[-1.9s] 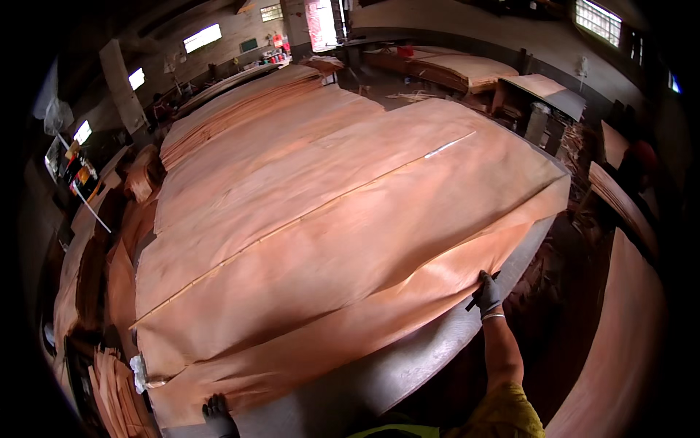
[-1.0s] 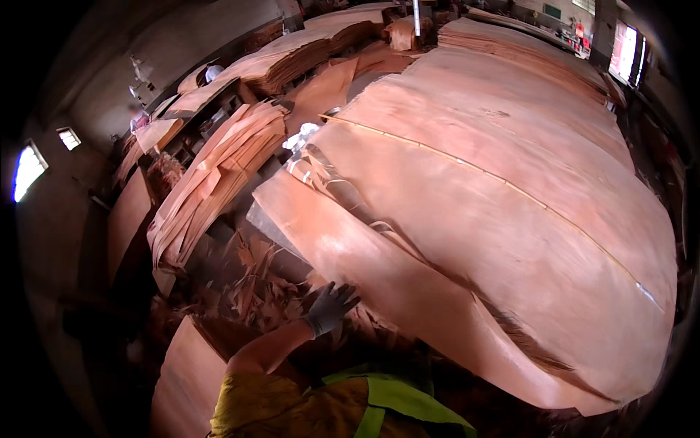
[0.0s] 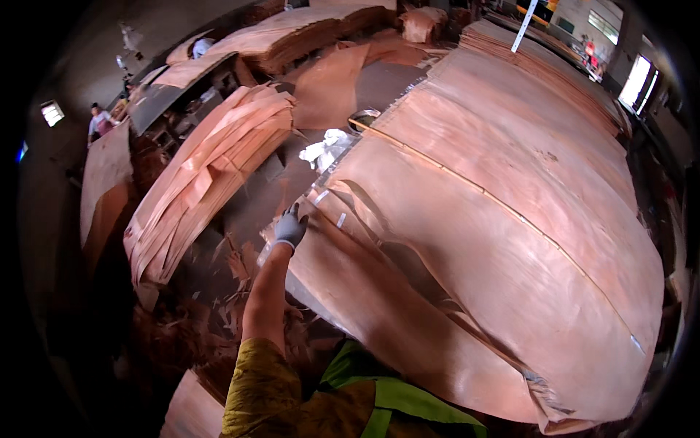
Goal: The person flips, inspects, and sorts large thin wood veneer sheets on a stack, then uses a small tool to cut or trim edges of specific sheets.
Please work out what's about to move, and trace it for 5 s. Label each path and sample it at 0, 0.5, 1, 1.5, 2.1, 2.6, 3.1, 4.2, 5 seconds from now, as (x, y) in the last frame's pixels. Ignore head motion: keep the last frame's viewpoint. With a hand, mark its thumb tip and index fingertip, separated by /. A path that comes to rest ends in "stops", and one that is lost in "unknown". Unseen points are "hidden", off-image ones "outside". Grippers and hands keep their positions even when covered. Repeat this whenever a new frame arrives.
large wood veneer sheet: (459, 279) (452, 271) (441, 273) (437, 259) (457, 273) stops
small black knife: hidden hidden hidden hidden (495, 376) (530, 282) (572, 82) (408, 257) (353, 267)
white tape strip: hidden hidden hidden hidden hidden (560, 36) (560, 36) (412, 191) (355, 219)
left hand: (305, 216)/(295, 203) (310, 187)/(310, 189) (291, 191)/(287, 190) (297, 173)/(292, 168) (331, 181)/(323, 160) (339, 169)/(337, 151) (419, 89)/(424, 74) (376, 157)/(376, 152) (347, 217)/(363, 221)
right hand: (499, 373)/(493, 376) (458, 411)/(452, 415) (446, 412)/(439, 411) (464, 415)/(456, 415) (493, 371)/(492, 370) (544, 260)/(537, 258) (563, 60)/(566, 61) (414, 226)/(409, 226) (358, 239)/(356, 245)

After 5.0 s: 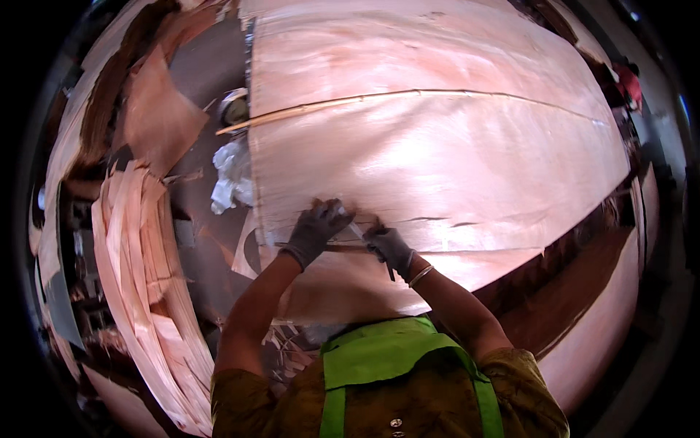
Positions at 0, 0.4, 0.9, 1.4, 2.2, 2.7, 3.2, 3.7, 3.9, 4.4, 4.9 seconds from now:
large wood veneer sheet: (427, 175) (427, 175) (427, 175) (427, 175) (427, 175) (427, 175) (427, 175) (515, 149) (517, 148) (518, 157) (519, 172)
long bamboo stick: (421, 92) (421, 92) (421, 92) (421, 92) (421, 92) (469, 100) (498, 135) (540, 203) (548, 196) (546, 194) (550, 223)
small black knife: (387, 261) (364, 278) (444, 245) (500, 255) (529, 223) (552, 282) (565, 246) hidden hidden hidden hidden
white tape strip: (352, 224) (347, 252) (431, 229) (436, 225) (538, 213) (535, 223) (535, 223) (535, 223) (535, 223) (535, 223) hidden
left hand: (332, 226)/(351, 215) (329, 229)/(348, 218) (408, 234)/(424, 223) (419, 223)/(429, 213) (522, 218)/(529, 209) (423, 108)/(424, 92) (509, 160)/(507, 148) (516, 256)/(501, 250) (528, 245)/(515, 238) (522, 264)/(509, 256) (515, 282)/(504, 275)
right hand: (365, 235)/(366, 240) (352, 267)/(352, 273) (429, 232)/(428, 231) (497, 251)/(492, 247) (529, 214)/(527, 217) (548, 274)/(545, 276) (565, 238)/(558, 240) (576, 220)/(568, 210) (579, 218)/(573, 213) (588, 219)/(587, 219) (585, 243)/(586, 240)

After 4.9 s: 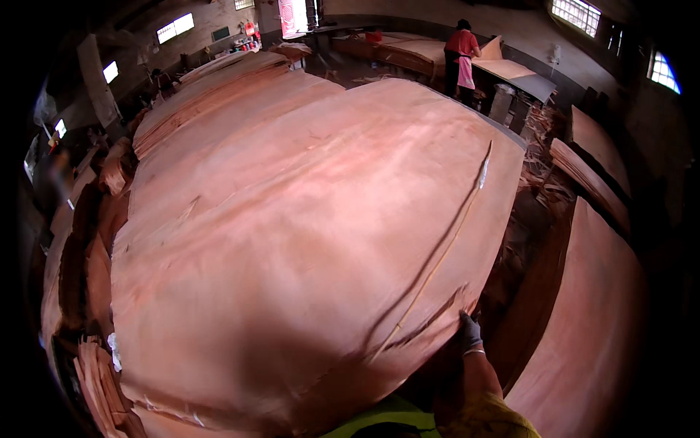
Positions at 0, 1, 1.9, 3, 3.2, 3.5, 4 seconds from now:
large wood veneer sheet: (339, 279) (305, 308) (356, 285) (311, 298) (289, 326) (289, 330) (207, 343)
long bamboo stick: (407, 312) (345, 332) (410, 283) (335, 317) (320, 308) (273, 326) (273, 326)
small black knife: hidden (433, 302) (440, 303) (415, 291) (414, 292) (421, 292) hidden
left hand: (284, 416)/(272, 410) (290, 399)/(288, 392) (314, 413)/(307, 407) (284, 371)/(280, 366) (298, 329)/(297, 329) (292, 336)/(286, 324) outside
right hand: (461, 312)/(468, 303) (423, 286)/(423, 290) (432, 296)/(435, 303) (407, 284)/(405, 292) (404, 287)/(404, 292) (413, 281)/(415, 288) (329, 316)/(335, 308)

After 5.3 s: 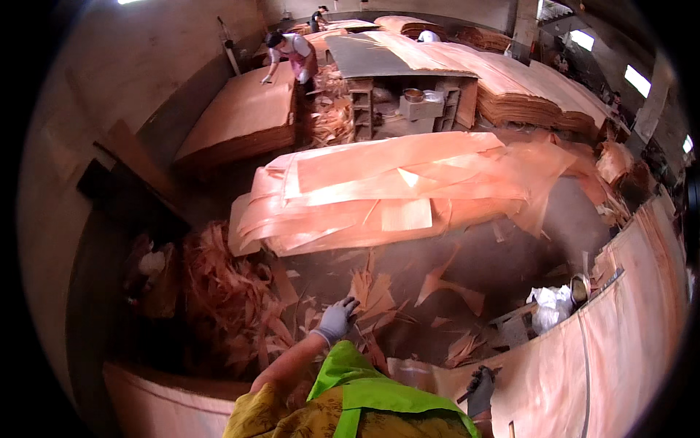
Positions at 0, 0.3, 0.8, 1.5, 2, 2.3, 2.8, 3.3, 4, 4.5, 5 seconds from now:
small black knife: (470, 391) (479, 384) (445, 365) (370, 437) outside outside outside hidden hidden hidden hidden
narrow veneer piece with a knot: (383, 159) (383, 159) (399, 148) (439, 195) (555, 426) outside hidden (595, 403) hidden hidden hidden
left hand: (355, 312)/(357, 296) (365, 208)/(365, 195) (366, 184)/(366, 179) (474, 177)/(479, 178) unknown
right hand: (485, 370)/(482, 368) (478, 376)/(473, 376) (441, 359)/(438, 357) (379, 436)/(379, 431) outside unknown

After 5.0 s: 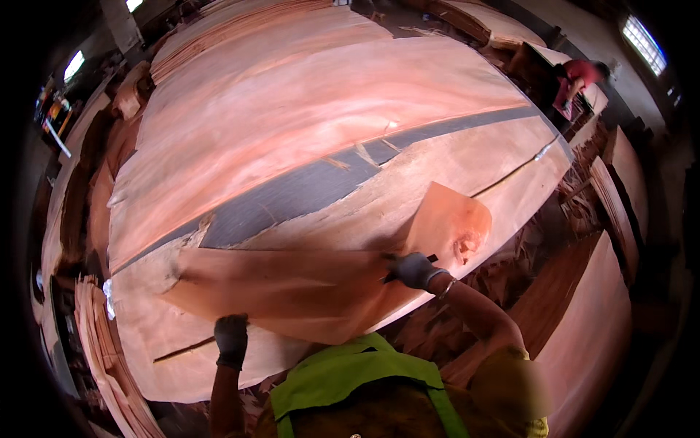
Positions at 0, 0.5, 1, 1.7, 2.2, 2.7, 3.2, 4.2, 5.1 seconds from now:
small black knife: (410, 268) (473, 202) (411, 182) (416, 167) (408, 190) (429, 235) hidden (408, 237) (406, 248)
narrow veneer piece with a knot: (339, 287) (314, 311) (318, 278) (333, 263) (314, 267) (293, 264) (290, 235) (307, 255) (293, 256)
left hand: (244, 323)/(244, 319) (193, 339)/(185, 332) (185, 264)/(186, 261) (204, 231)/(207, 217) (214, 243)/(205, 233) (189, 323)/(187, 333) (188, 291)/(187, 291) (185, 321)/(177, 319) (196, 293)/(182, 286)
right hand: (392, 276)/(389, 272) (468, 206)/(468, 201) (404, 183)/(403, 182) (398, 157)/(396, 155) (403, 193)/(397, 189) (424, 218)/(414, 232) (384, 216)/(382, 222) (397, 240)/(403, 241) (396, 239)/(392, 235)

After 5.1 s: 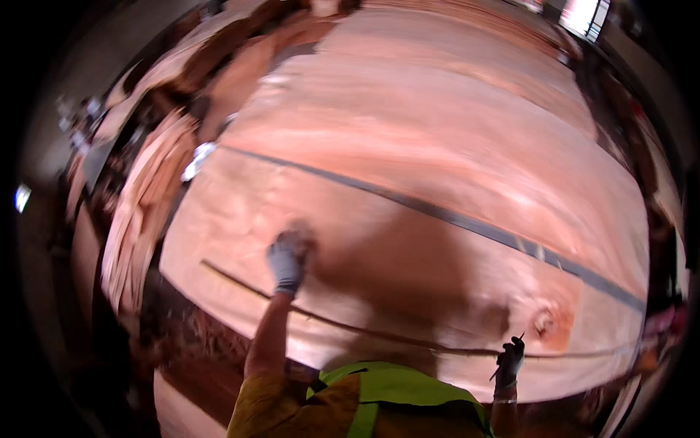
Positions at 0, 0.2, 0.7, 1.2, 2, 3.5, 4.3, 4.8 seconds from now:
small black knife: (507, 356) (472, 315) (431, 291) (334, 251) (292, 184) (402, 294) (516, 299) (530, 301)
left hand: (303, 248)/(293, 231) (318, 258)/(311, 242) (319, 257)/(312, 242) (285, 196)/(287, 193) (286, 192)/(285, 173) (286, 241)/(290, 223) (417, 282)/(419, 259) (499, 292)/(501, 269)
right hand: (507, 343)/(507, 337) (472, 312)/(468, 307) (426, 297)/(424, 288) (333, 260)/(334, 238) (287, 185)/(294, 185) (401, 298)/(394, 289) (519, 302)/(516, 296) (538, 307)/(530, 304)

